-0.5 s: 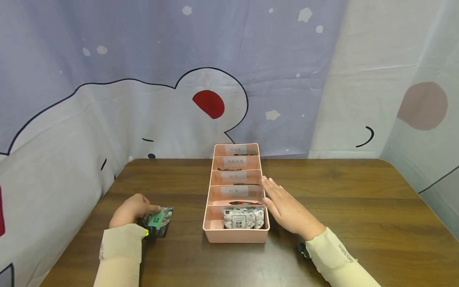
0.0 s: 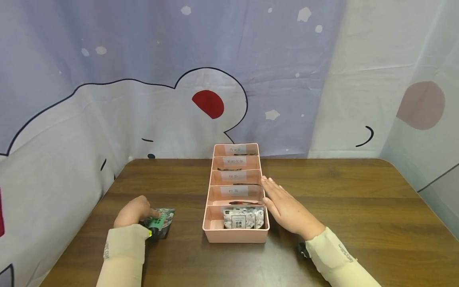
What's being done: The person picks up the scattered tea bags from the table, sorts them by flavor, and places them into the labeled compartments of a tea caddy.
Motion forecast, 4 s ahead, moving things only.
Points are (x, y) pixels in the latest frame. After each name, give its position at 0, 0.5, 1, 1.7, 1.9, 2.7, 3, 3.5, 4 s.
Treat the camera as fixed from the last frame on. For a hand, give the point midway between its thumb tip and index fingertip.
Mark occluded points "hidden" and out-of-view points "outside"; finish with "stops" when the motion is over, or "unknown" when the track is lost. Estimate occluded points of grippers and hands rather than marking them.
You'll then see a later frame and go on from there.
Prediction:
dark green tea bag: (160, 222) (162, 221) (164, 215) (173, 203) (175, 199) (181, 180) (182, 175) (191, 170) (211, 165)
left hand: (153, 214) (153, 211) (158, 200) (166, 189) (167, 186) (166, 173) (167, 169) (176, 166) (195, 161)

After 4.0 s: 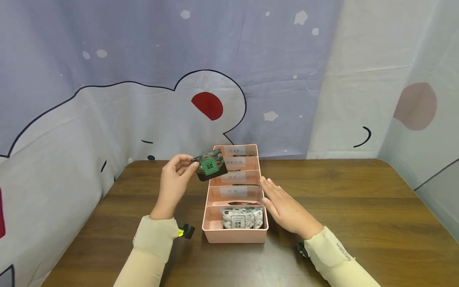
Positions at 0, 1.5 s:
left hand: (195, 162) (231, 178)

